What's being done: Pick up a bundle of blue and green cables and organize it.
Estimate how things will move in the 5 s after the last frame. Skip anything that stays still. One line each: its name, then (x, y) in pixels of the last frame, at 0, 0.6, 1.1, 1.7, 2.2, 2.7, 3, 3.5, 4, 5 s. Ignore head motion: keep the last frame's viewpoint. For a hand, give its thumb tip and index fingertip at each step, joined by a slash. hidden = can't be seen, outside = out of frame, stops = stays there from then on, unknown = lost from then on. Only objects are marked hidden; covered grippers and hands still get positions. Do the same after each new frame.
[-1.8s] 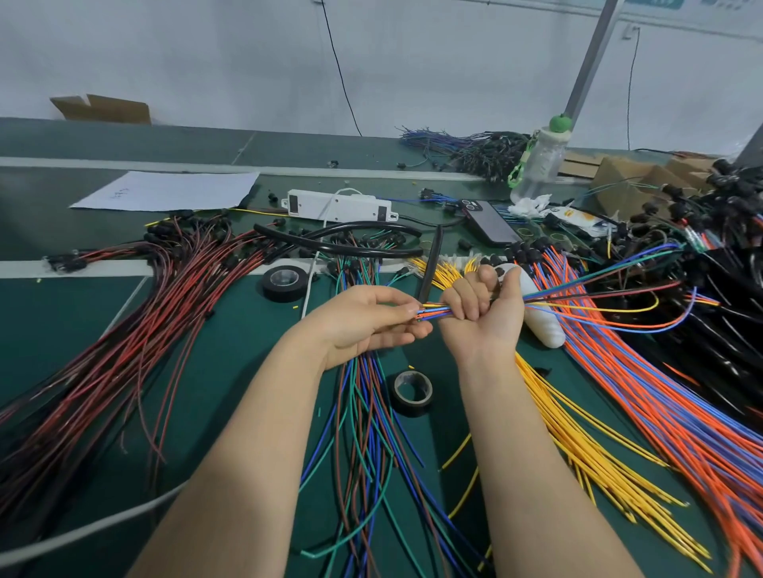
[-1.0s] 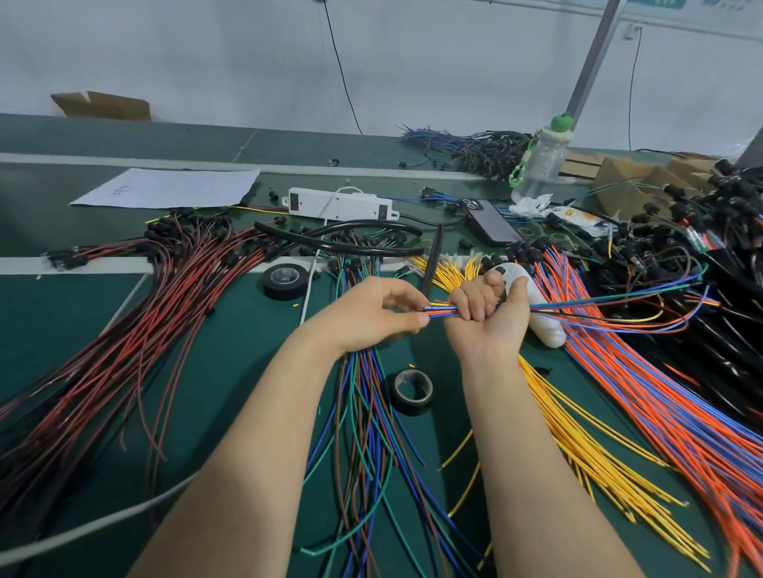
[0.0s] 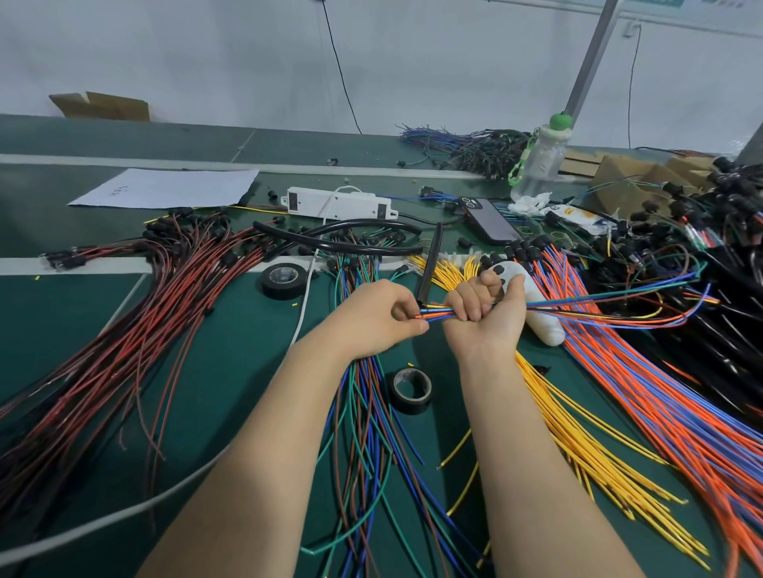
left hand: (431, 326)/(423, 324) (434, 330)/(438, 315) (435, 317)/(434, 317) (418, 317)/(428, 316) (420, 314)/(433, 317) (429, 307)/(441, 308) (428, 309)/(431, 315) (425, 316)/(440, 310) (411, 296)/(429, 306) (429, 299)/(434, 319)
right hand: (515, 269)/(488, 279) (516, 275)/(493, 281) (514, 274)/(493, 281) (510, 260)/(477, 273) (513, 262)/(480, 273) (512, 264)/(480, 273) (510, 262)/(478, 272) (511, 263)/(481, 272) (511, 262)/(480, 271) (519, 253)/(484, 265)

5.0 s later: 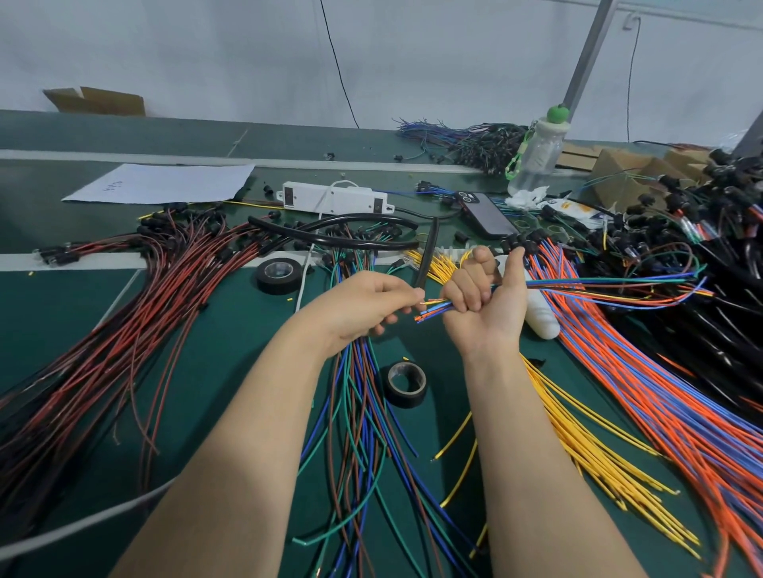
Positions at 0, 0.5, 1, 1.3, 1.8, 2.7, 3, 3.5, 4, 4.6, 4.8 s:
multicolored wire bundle: (566, 287) (567, 288) (573, 302) (574, 308) (574, 314) (569, 307) stops
left hand: (424, 293)/(429, 313) (426, 291)/(425, 314) (416, 281)/(429, 291) (422, 303)/(434, 301) (431, 301)/(437, 299) (429, 300)/(443, 291) (422, 274)/(449, 285) (432, 291)/(443, 291) stops
right hand: (514, 246)/(478, 258) (518, 248)/(480, 259) (527, 259)/(496, 264) (526, 263)/(498, 267) (526, 267)/(500, 271) (501, 255)/(483, 263) (504, 257)/(486, 263) (497, 257)/(478, 263) (505, 260)/(486, 262) (504, 259)/(482, 262) (501, 259)/(479, 262)

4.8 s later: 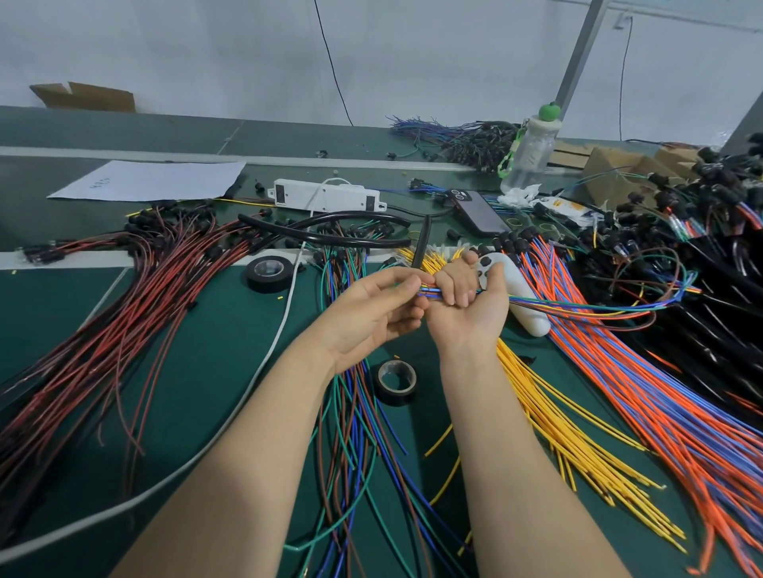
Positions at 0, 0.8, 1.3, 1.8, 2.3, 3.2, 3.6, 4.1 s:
multicolored wire bundle: (558, 307) (557, 305) (558, 305) (558, 299) (559, 310) (574, 297) (599, 288) (557, 263)
black sleeve tube: (421, 249) (421, 249) (421, 249) (421, 249) (421, 249) (421, 249) (424, 246) (379, 243)
left hand: (420, 284)/(435, 283) (417, 283)/(439, 281) (408, 269)/(428, 286) (419, 303)/(423, 304) (422, 287)/(434, 285) (426, 254)/(435, 257) (402, 273)/(399, 267) (327, 241)/(334, 242)
right hand: (492, 256)/(469, 259) (492, 255)/(471, 255) (496, 255)/(470, 257) (495, 253)/(465, 266) (495, 259)/(474, 260) (501, 236)/(489, 246) (545, 242)/(509, 251) (469, 225)/(454, 224)

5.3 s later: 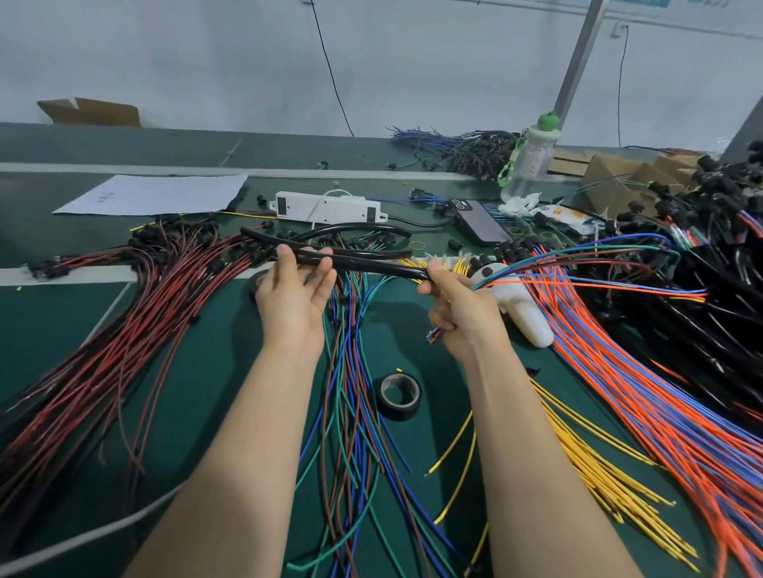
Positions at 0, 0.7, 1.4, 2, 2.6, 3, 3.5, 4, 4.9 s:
multicolored wire bundle: (548, 265) (577, 301) (581, 316) (582, 308) (582, 313) (578, 303) (556, 271) (554, 270) (540, 260)
black sleeve tube: (355, 263) (355, 300) (372, 300) (373, 291) (367, 291) (352, 273) (440, 305) (423, 315) (403, 290)
left hand: (289, 243)/(309, 249) (416, 289)/(415, 294) (429, 288)/(437, 294) (430, 299)/(437, 309) (429, 290)/(437, 291) (416, 282)/(417, 284) (444, 334)/(437, 349) (426, 292)/(432, 317) (408, 271)/(418, 292)
right hand: (429, 264)/(433, 279) (526, 256)/(502, 267) (473, 277)/(455, 282) (530, 258)/(499, 267) (535, 263)/(502, 270) (525, 259)/(491, 270) (446, 250)/(430, 264) (447, 251)/(429, 264) (417, 263)/(428, 284)

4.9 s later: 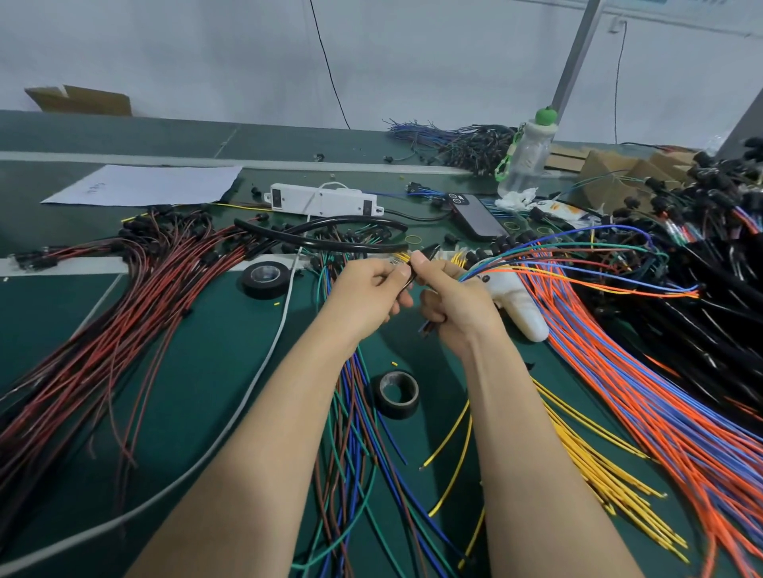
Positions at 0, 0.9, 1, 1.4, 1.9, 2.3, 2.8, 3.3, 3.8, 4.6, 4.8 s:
multicolored wire bundle: (536, 254) (535, 253) (536, 253) (543, 254) (546, 257) (545, 259) (562, 268) (548, 263) (538, 257) (533, 254) (567, 259)
black sleeve tube: (399, 284) (398, 283) (402, 283) (417, 285) (424, 277) (419, 273) (419, 262) (367, 260) (333, 263) (331, 269) (340, 273)
left hand: (404, 265)/(414, 285) (399, 262)/(408, 290) (405, 268)/(411, 294) (403, 276)/(405, 312) (407, 278)/(409, 305) (395, 273)/(400, 297) (364, 243)/(369, 261) (384, 232)/(388, 245) (399, 255)/(404, 259) (403, 264)/(399, 263) (407, 265)/(410, 269)
right hand: (414, 257)/(424, 278) (419, 250)/(417, 271) (423, 254)/(422, 272) (430, 252)/(427, 272) (436, 251)/(442, 271) (432, 255)/(440, 276) (469, 248)/(468, 269) (444, 247)/(441, 261) (419, 254)/(422, 267) (409, 262)/(418, 275) (501, 233)/(480, 259)

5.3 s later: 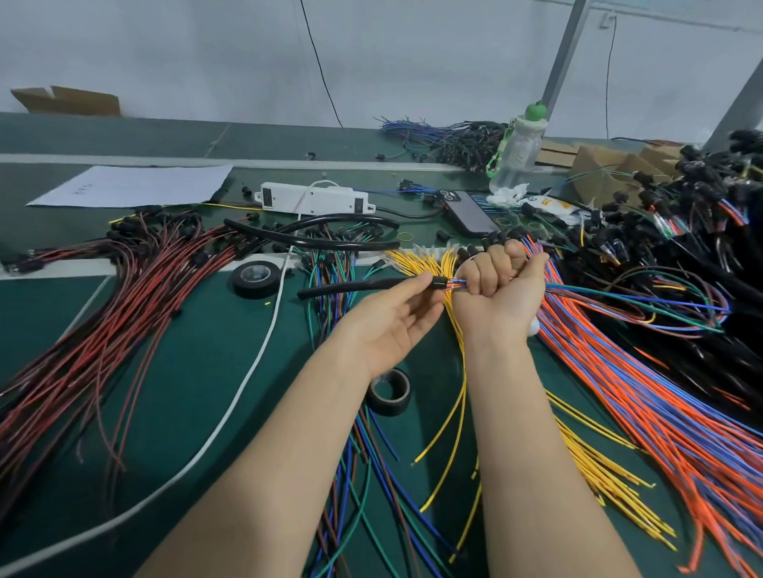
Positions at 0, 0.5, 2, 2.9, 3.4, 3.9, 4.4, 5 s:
multicolored wire bundle: (582, 294) (586, 299) (578, 295) (531, 275) (489, 266) (446, 254) (427, 250) (424, 241)
black sleeve tube: (371, 285) (371, 292) (370, 281) (339, 270) (330, 254) (306, 253) (318, 254) (304, 238)
left hand: (434, 277)/(437, 282) (437, 283)/(439, 288) (438, 278)/(444, 281) (412, 269)/(418, 268) (409, 257)/(412, 253) (382, 246)/(386, 248) (390, 242)/(398, 245) (347, 224)/(359, 220)
right hand: (539, 247)/(509, 252) (544, 250)/(514, 255) (536, 246)/(501, 253) (468, 239)/(445, 265) (507, 230)/(479, 259) (488, 220)/(468, 245) (457, 220)/(440, 241) (475, 227)/(448, 217)

